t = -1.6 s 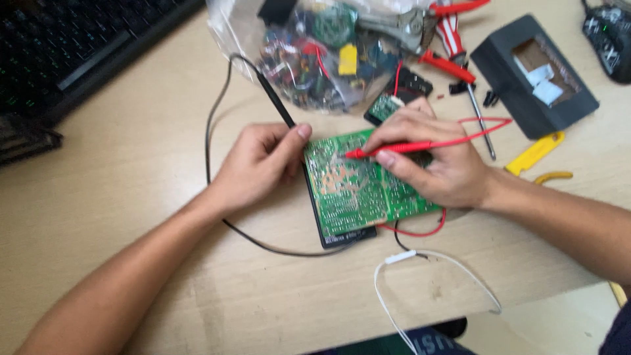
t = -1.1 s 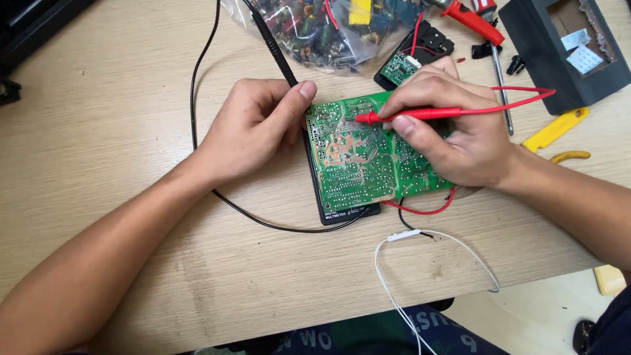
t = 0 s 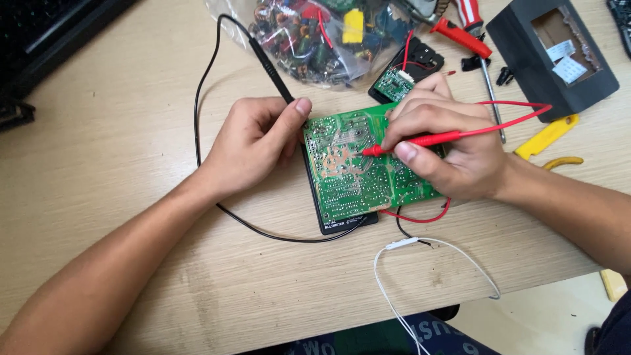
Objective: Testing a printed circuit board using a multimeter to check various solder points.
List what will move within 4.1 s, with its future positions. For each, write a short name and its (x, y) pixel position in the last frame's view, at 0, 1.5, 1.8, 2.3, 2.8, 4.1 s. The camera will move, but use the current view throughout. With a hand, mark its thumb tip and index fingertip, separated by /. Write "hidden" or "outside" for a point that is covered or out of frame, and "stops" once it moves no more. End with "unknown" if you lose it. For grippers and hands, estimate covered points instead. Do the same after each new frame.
red multimeter probe: (414, 143) (447, 121) (446, 132) (440, 135) (444, 137) (443, 145)
left hand: (307, 101)/(288, 155) (308, 106)/(290, 150) (309, 108)/(290, 151) (312, 115)/(287, 147) (314, 117)/(275, 143) (311, 116)/(276, 144)
right hand: (395, 147)/(386, 145) (418, 141)/(411, 126) (414, 147)/(410, 129) (415, 147)/(406, 131) (420, 148)/(409, 136) (417, 159)/(407, 146)

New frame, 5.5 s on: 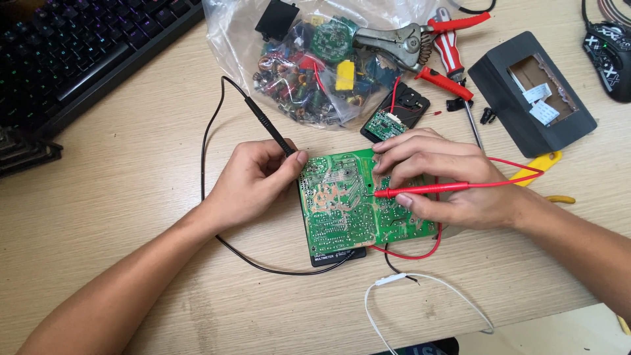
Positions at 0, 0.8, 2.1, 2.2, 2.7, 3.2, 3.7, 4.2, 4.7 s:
red multimeter probe: (421, 189) (421, 193) (433, 199) (437, 199) (449, 198) (448, 193) (445, 179) (449, 152) (445, 153)
right hand: (400, 201)/(390, 190) (399, 203)/(390, 192) (406, 204)/(399, 199) (412, 206)/(402, 201) (421, 202)/(415, 203) (418, 198)/(418, 199) (411, 175)/(412, 175) (416, 141)/(421, 145) (413, 144)/(413, 147)

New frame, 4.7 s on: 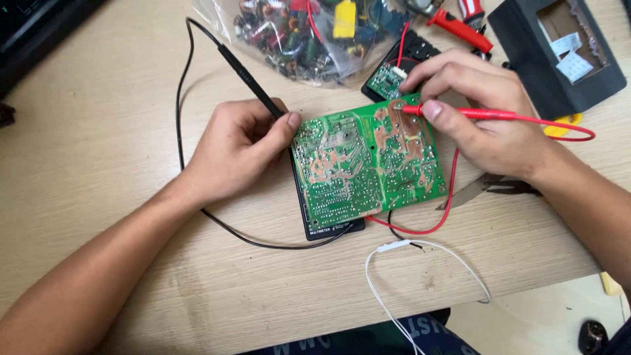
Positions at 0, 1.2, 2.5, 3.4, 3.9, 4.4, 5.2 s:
red multimeter probe: (461, 113) (464, 96) (475, 113) (477, 124) (474, 137) (469, 151) (466, 160)
right hand: (425, 102)/(424, 107) (426, 104)/(426, 92) (433, 104)/(426, 109) (436, 115)/(426, 125) (434, 130)/(422, 136) (427, 142)/(417, 149) (424, 154)/(414, 158)

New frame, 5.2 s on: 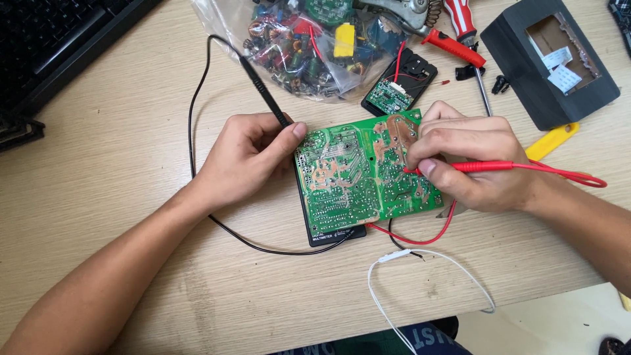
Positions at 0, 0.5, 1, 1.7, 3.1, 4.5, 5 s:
red multimeter probe: (459, 168) (457, 171) (455, 171) (449, 179) (416, 194) (406, 198) (401, 200)
black multimeter probe: (266, 95) (272, 93) (275, 98) (265, 92) (301, 98) (335, 117) (334, 118)
left hand: (305, 130)/(281, 161) (306, 132)/(281, 162) (308, 135)/(268, 159) (293, 115)/(278, 165) (311, 135)/(283, 161) (308, 136)/(284, 160) (312, 141)/(288, 161)
right hand: (419, 162)/(411, 166) (418, 166)/(408, 171) (416, 166)/(406, 170) (413, 176)/(401, 177) (394, 202)/(369, 186) (386, 207)/(360, 190) (386, 209)/(358, 193)

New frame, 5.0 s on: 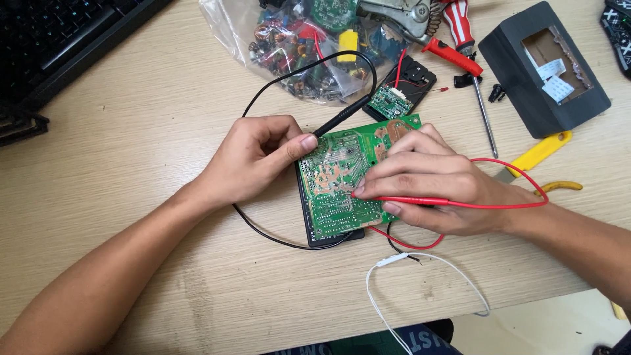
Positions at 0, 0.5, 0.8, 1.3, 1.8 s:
red multimeter probe: (401, 199) (414, 195) (416, 195) (425, 190) (436, 178)
right hand: (387, 208)/(359, 192) (396, 199)/(371, 192) (398, 200)/(375, 192) (405, 197)/(382, 190) (410, 184)/(392, 180)

